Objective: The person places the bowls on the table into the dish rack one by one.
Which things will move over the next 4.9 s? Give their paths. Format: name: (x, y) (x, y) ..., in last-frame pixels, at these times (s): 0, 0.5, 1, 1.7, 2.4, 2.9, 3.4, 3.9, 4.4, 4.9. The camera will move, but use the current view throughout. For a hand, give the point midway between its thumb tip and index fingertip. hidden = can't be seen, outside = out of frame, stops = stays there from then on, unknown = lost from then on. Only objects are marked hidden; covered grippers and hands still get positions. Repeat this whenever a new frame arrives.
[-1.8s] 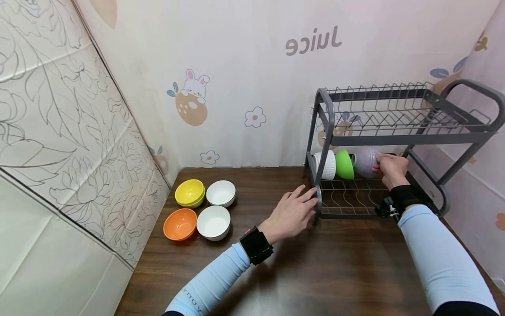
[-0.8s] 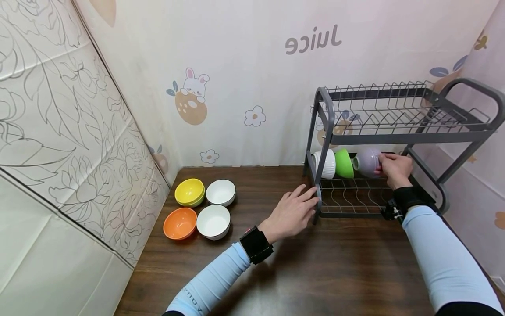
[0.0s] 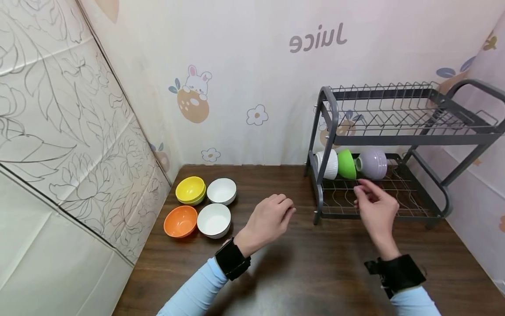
orange bowl: (181, 222) (181, 222) (181, 219) (181, 219) (179, 212) (195, 208) (206, 204) (218, 197) (236, 190) (254, 188)
left hand: (302, 212) (248, 214) (196, 236) (191, 234) (188, 226) (203, 223) (214, 223) (226, 215) (242, 209) (259, 207)
right hand: (369, 183) (340, 197) (341, 195) (342, 200) (332, 202) (332, 204) (332, 205) (331, 206) (330, 207) (325, 204)

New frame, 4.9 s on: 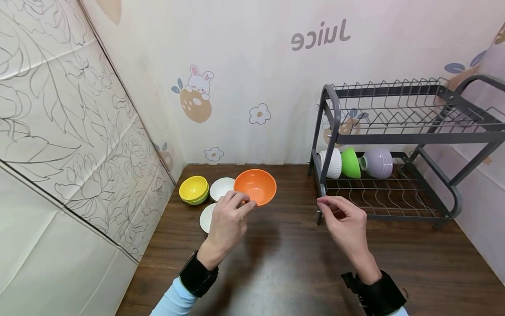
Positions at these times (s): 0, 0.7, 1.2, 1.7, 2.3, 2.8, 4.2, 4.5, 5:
orange bowl: (255, 188) (286, 189) (298, 191) (308, 194) (338, 189) (360, 182) (398, 164) (412, 161) (415, 158)
left hand: (261, 206) (290, 209) (302, 209) (312, 207) (320, 206) (324, 205) (326, 207) stops
right hand: (328, 204) (306, 212) (310, 213) (320, 213) (362, 209) (384, 200) (425, 173) (437, 164) (443, 153)

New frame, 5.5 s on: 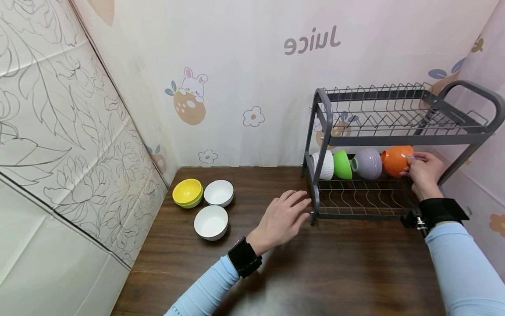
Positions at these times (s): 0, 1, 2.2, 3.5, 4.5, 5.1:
yellow bowl: (187, 191) (187, 191) (187, 191) (190, 189) (190, 189) (198, 174)
left hand: (319, 209) (313, 208) (313, 210) (196, 204) (193, 200) (201, 187)
right hand: (418, 155) (408, 157) (399, 174) (363, 207) (355, 210) (352, 211)

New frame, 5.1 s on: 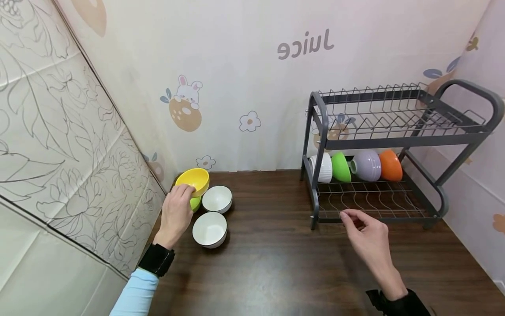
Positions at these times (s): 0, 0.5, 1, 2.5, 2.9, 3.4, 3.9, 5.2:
yellow bowl: (193, 182) (204, 178) (218, 177) (252, 179) (264, 180) (276, 184) (279, 186) (322, 181)
left hand: (197, 195) (209, 192) (222, 191) (251, 195) (264, 198) (278, 204) (283, 206) (297, 202)
right hand: (351, 215) (350, 218) (347, 219) (335, 214) (302, 203) (294, 205) (301, 207) (347, 196)

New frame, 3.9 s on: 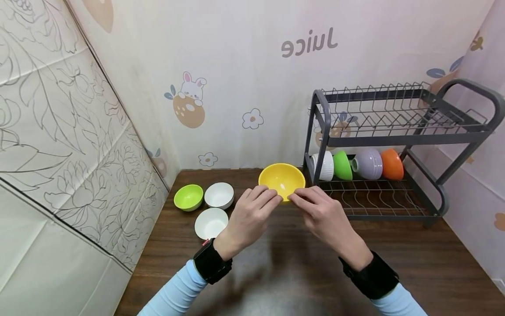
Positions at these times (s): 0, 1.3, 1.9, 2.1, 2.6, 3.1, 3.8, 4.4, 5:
yellow bowl: (282, 182) (324, 177) (345, 172) (347, 171) (346, 172) (346, 175) (334, 184) (331, 188) (330, 191)
left hand: (285, 202) (299, 198) (298, 199) (299, 199) (298, 199) (296, 199) stops
right hand: (302, 203) (348, 193) (370, 188) (372, 187) (370, 184) (368, 182) (357, 180) (352, 183) (349, 184)

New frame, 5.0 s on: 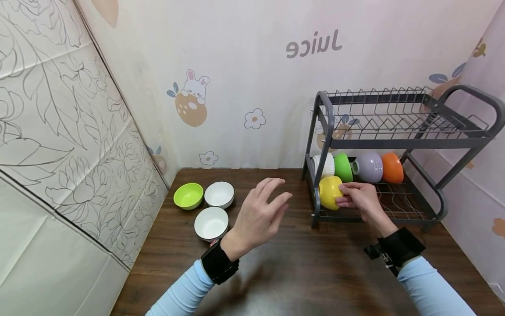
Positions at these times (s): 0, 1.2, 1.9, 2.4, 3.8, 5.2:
left hand: (296, 201) (296, 201) (297, 202) (290, 216) (195, 210) (192, 206)
right hand: (351, 186) (343, 186) (342, 187) (346, 192) (340, 220) (335, 225)

